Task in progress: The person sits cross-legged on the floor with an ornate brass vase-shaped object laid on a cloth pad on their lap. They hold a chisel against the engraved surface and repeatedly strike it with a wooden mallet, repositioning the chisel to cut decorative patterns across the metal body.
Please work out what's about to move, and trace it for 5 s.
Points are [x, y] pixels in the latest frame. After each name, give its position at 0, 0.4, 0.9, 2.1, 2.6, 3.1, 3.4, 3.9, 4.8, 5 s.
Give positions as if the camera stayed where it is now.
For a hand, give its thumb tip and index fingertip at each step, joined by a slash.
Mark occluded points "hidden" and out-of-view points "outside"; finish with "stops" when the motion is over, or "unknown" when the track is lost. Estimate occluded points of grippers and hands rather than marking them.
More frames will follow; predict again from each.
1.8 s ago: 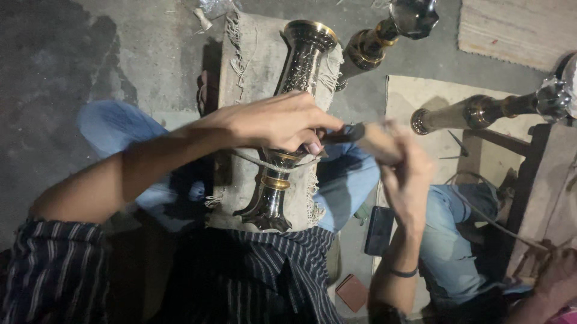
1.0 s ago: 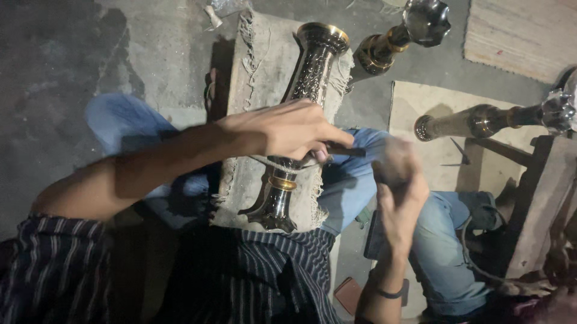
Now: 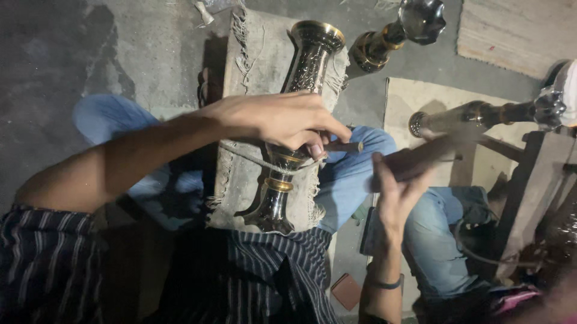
metal chisel with red tip: [339, 147] [327, 138] [302, 132] [324, 153] [319, 93] [327, 134] [328, 140] [323, 138] [295, 123] [286, 123]
wooden stick mallet: [420, 159] [414, 143] [349, 107] [378, 165] [397, 189] [406, 154] [444, 143] [400, 143] [360, 79] [339, 75]
left hand: [319, 141]/[353, 141] [311, 144]/[327, 136] [299, 137]/[307, 123] [303, 152]/[336, 149] [322, 111]/[340, 93] [309, 142]/[334, 128] [312, 139]/[340, 132] [302, 135]/[330, 136] [286, 131]/[295, 126] [283, 132]/[288, 131]
right hand: [376, 161]/[405, 145] [390, 152]/[426, 120] [376, 124]/[359, 73] [385, 173]/[397, 156] [369, 172]/[396, 168] [374, 158]/[384, 150] [399, 154]/[427, 138] [383, 161]/[407, 120] [374, 108]/[365, 56] [379, 101]/[352, 52]

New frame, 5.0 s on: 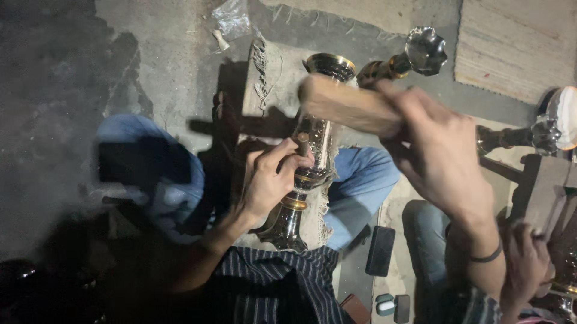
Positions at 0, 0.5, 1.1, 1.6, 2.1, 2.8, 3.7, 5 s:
metal chisel with red tip: [303, 147] [311, 153] [324, 161] [329, 156] [321, 154] [295, 147] [308, 156] [318, 160]
wooden stick mallet: [356, 107] [365, 141] [375, 169] [475, 162] [425, 148] [332, 109] [364, 152] [382, 160]
left hand: [300, 155]/[305, 154] [307, 155]/[317, 154] [315, 174]/[327, 163] [316, 160]/[333, 152] [308, 159]/[325, 152] [297, 154]/[299, 151] [304, 170]/[314, 162] [310, 164]/[323, 162]
right hand: [392, 130]/[370, 88] [394, 162]/[397, 125] [400, 194]/[398, 163] [417, 176]/[463, 139] [402, 169]/[413, 128] [370, 108]/[356, 84] [396, 165]/[385, 125] [402, 169]/[425, 128]

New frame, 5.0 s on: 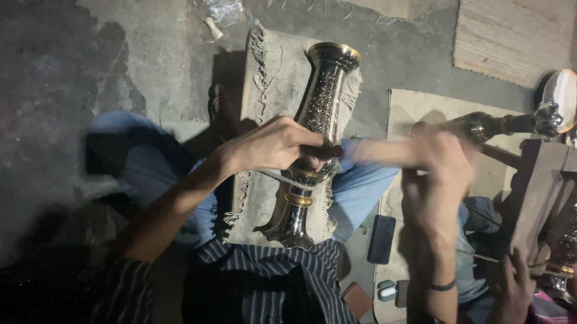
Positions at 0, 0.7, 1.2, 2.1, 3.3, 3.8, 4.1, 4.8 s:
metal chisel with red tip: [323, 153] [315, 148] [295, 142] [280, 135] [259, 114] [256, 120] [245, 118] [244, 126]
wooden stick mallet: [389, 152] [382, 128] [349, 111] [329, 84] [512, 213] hidden hidden hidden
left hand: [315, 158]/[327, 155] [309, 154]/[324, 147] [295, 146]/[301, 149] [289, 143]/[288, 141] [269, 124]/[265, 111] [269, 126]/[265, 113] [259, 123]/[250, 110] [259, 127]/[251, 115]
right hand: [409, 161]/[435, 119] [393, 147]/[400, 102] [389, 111]/[361, 77] [374, 97]/[348, 45] [523, 207]/[523, 201] [479, 186]/[469, 182] [373, 152]/[385, 148] [371, 155]/[373, 153]

